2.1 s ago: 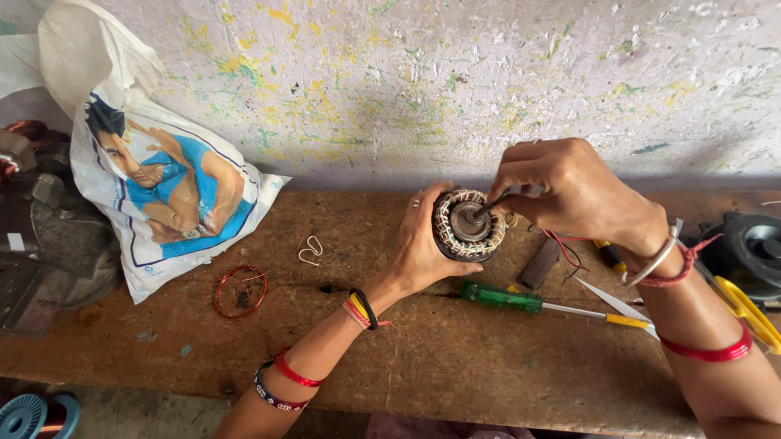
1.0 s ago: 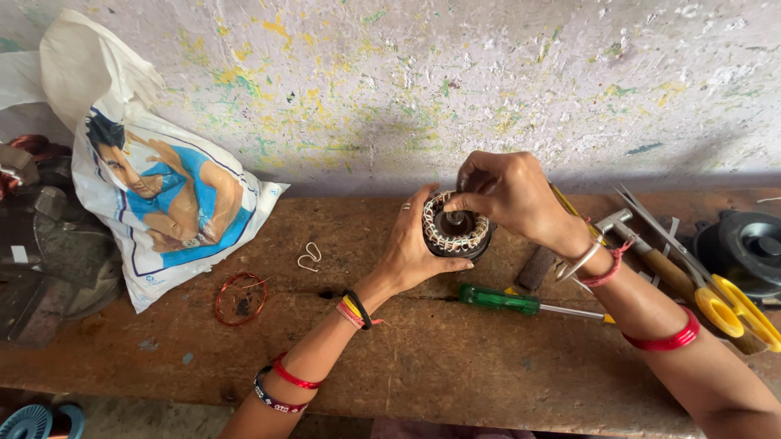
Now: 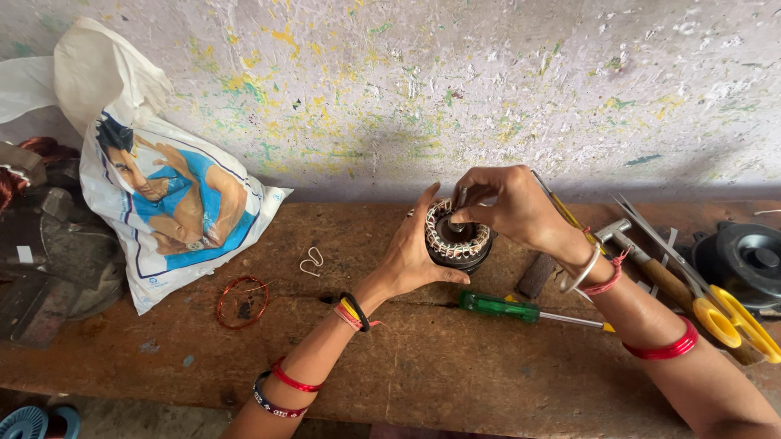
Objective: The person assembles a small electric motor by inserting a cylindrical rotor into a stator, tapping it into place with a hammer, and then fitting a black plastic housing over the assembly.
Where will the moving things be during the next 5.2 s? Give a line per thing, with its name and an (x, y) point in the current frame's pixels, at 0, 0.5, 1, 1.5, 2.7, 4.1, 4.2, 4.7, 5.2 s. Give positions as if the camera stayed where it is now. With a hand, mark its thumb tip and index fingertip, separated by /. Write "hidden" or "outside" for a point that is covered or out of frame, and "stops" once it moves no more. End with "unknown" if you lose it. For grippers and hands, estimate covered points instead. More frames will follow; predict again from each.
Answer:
small hammer with wooden handle: (665, 278) (665, 278) (665, 278) (665, 278) (643, 258) (516, 188) (517, 169) (518, 179) (517, 180)
left hand: (469, 284)/(434, 184) (469, 282)/(434, 184) (470, 280)/(434, 184) (469, 278)/(434, 184) (464, 264)/(439, 192) (456, 216)/(455, 205) stops
right hand: (458, 218)/(458, 203) (457, 211)/(455, 199) (461, 206)/(455, 193) (456, 214)/(459, 200) (623, 268)/(636, 246) (500, 174)/(479, 153) (512, 162)/(496, 140) (501, 172)/(484, 147) (501, 170)/(488, 146)

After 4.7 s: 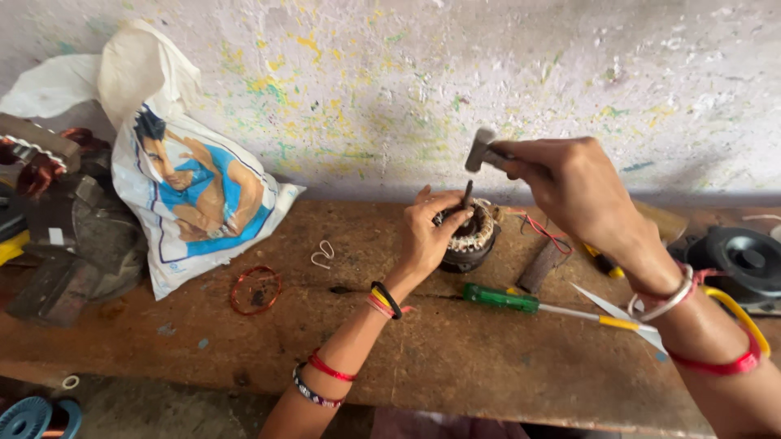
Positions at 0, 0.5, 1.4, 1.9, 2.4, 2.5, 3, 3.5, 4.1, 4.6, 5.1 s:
small hammer with wooden handle: (531, 171) (530, 172) (529, 156) (649, 201) (637, 242) stops
left hand: (468, 211)/(466, 202) (469, 212)/(468, 202) (468, 213)/(469, 203) (458, 206)/(462, 186) (472, 214)/(470, 200) (474, 214)/(468, 199) (481, 206)/(475, 196) (478, 200)/(477, 192) (474, 206)/(480, 199) (474, 206)/(474, 198) (470, 218)/(467, 204)
right hand: (514, 170)/(498, 145) (514, 168)/(502, 144) (525, 158)/(508, 150) (615, 182)/(621, 165) (615, 233)/(626, 211) (615, 226)/(626, 208) (613, 219)/(620, 204) (608, 220)/(615, 205) (606, 219)/(614, 206) stops

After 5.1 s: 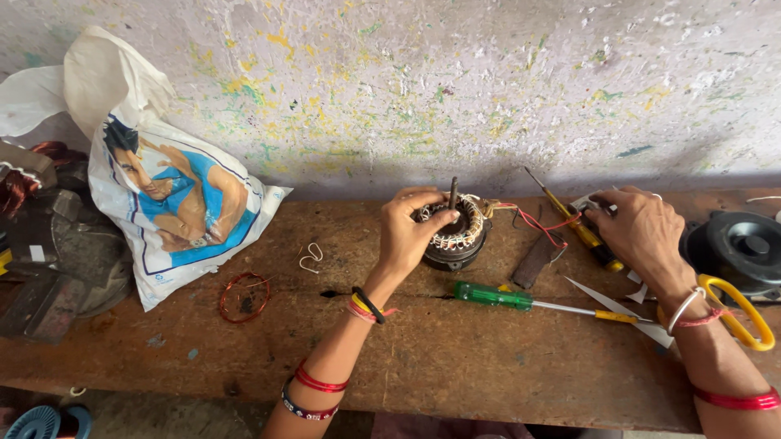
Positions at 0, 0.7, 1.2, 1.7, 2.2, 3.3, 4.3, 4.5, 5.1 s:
small hammer with wooden handle: (620, 229) (620, 230) (616, 229) (615, 228) (611, 228) (604, 224) (625, 279) stops
black motor housing cover: (740, 250) (740, 250) (740, 250) (740, 250) (740, 250) (740, 250) (718, 187) (624, 187) (548, 183)
left hand: (453, 214)/(448, 200) (457, 214)/(451, 205) (457, 204)/(453, 200) (458, 208)/(454, 204) (456, 210)/(450, 194) (444, 206)/(435, 208) (441, 200)/(434, 196) (438, 198)/(429, 190) (435, 207)/(431, 189)
right hand: (589, 212)/(596, 198) (587, 215)/(594, 199) (587, 216)/(594, 200) (587, 215)/(593, 200) (586, 216)/(594, 200) (594, 206)/(605, 194) (684, 197)/(731, 170) (663, 177)/(656, 159) (595, 121)/(540, 124)

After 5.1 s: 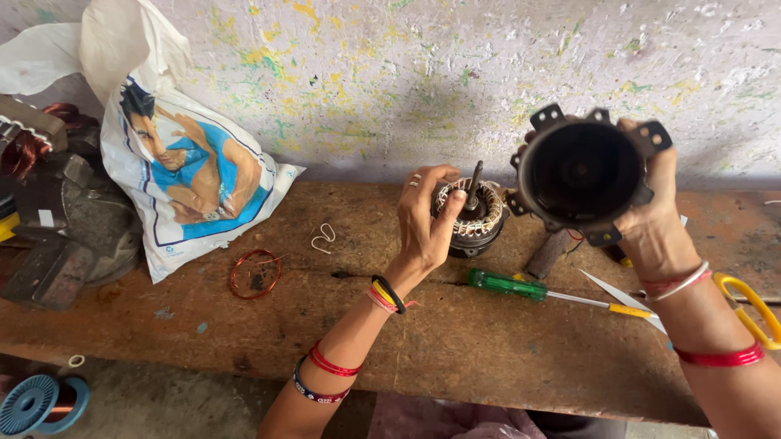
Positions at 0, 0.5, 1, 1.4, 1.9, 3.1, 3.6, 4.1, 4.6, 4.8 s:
black motor housing cover: (583, 173) (569, 124) (560, 122) (501, 153) (473, 180) (482, 180) (529, 132) (634, 168) (644, 200) (645, 199)
left hand: (459, 194)/(453, 176) (447, 182)/(444, 169) (452, 188)/(444, 153) (439, 183)/(438, 158) (430, 170)/(440, 170) (420, 168)/(429, 176) (411, 162)/(440, 151) (473, 199)/(475, 183) (476, 197)/(475, 183) (477, 193)/(478, 182)
right hand: (630, 113)/(573, 114) (594, 76)/(539, 83) (614, 61)/(555, 60) (488, 143)/(487, 110) (462, 203)/(449, 162) (492, 226)/(467, 135) (525, 179)/(524, 84) (626, 184)/(641, 141) (633, 225)/(660, 162) (630, 213)/(652, 158)

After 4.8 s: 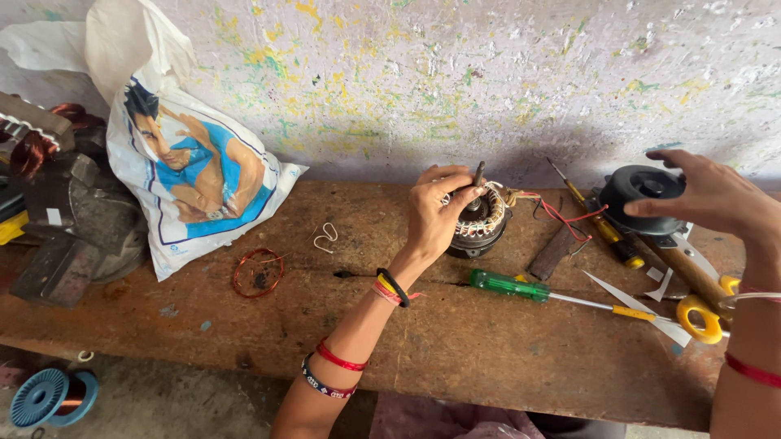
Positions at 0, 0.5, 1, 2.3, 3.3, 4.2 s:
cylindrical metal rotor with shaft: (475, 204) (479, 203) (477, 202) (470, 203) (491, 192) (432, 174)
black motor housing cover: (644, 199) (660, 198) stops
left hand: (476, 192)/(477, 182) (483, 182)/(484, 175) (482, 184)/(481, 176) (481, 242)/(467, 177) (486, 251)/(464, 165) (427, 179)/(442, 164)
right hand: (631, 213)/(654, 158) (578, 177)/(583, 149) (528, 187)/(532, 161) (472, 170)/(473, 161) (503, 136)/(502, 135) (446, 227)/(474, 169)

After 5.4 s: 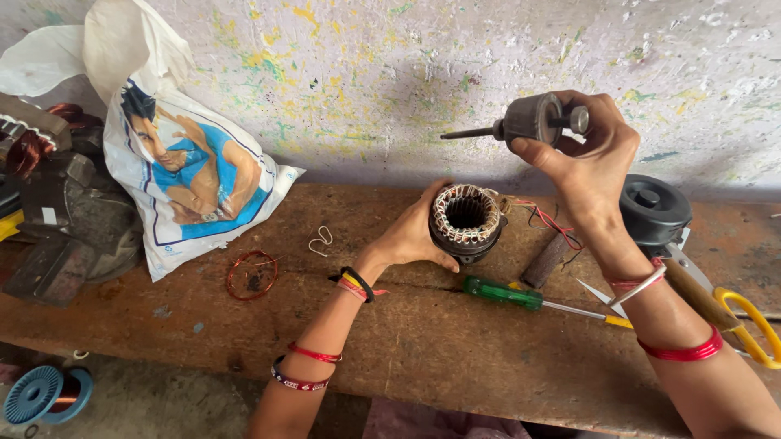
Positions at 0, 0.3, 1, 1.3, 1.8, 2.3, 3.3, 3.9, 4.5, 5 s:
wound motor stator in black base: (465, 221) (468, 220) (456, 206) (461, 205) (455, 204) stops
cylindrical metal rotor with shaft: (532, 122) (534, 126) (551, 164) (533, 208) (485, 211) (487, 208) (472, 211) (468, 210) stops
left hand: (458, 271)/(451, 178) (469, 263)/(454, 179) (449, 237)/(442, 162) (451, 236)/(447, 162) (455, 239)/(448, 158) (455, 238)/(449, 156) (457, 240)/(452, 160) (457, 241)/(453, 163) (454, 237)/(450, 165) (453, 239)/(446, 165)
right hand: (517, 143)/(547, 103) (523, 146)/(546, 107) (542, 187)/(566, 138) (525, 231)/(554, 175) (482, 236)/(495, 182) (482, 235)/(500, 182) (473, 239)/(484, 187) (463, 245)/(469, 185) (477, 238)/(488, 192) (471, 223)/(477, 190)

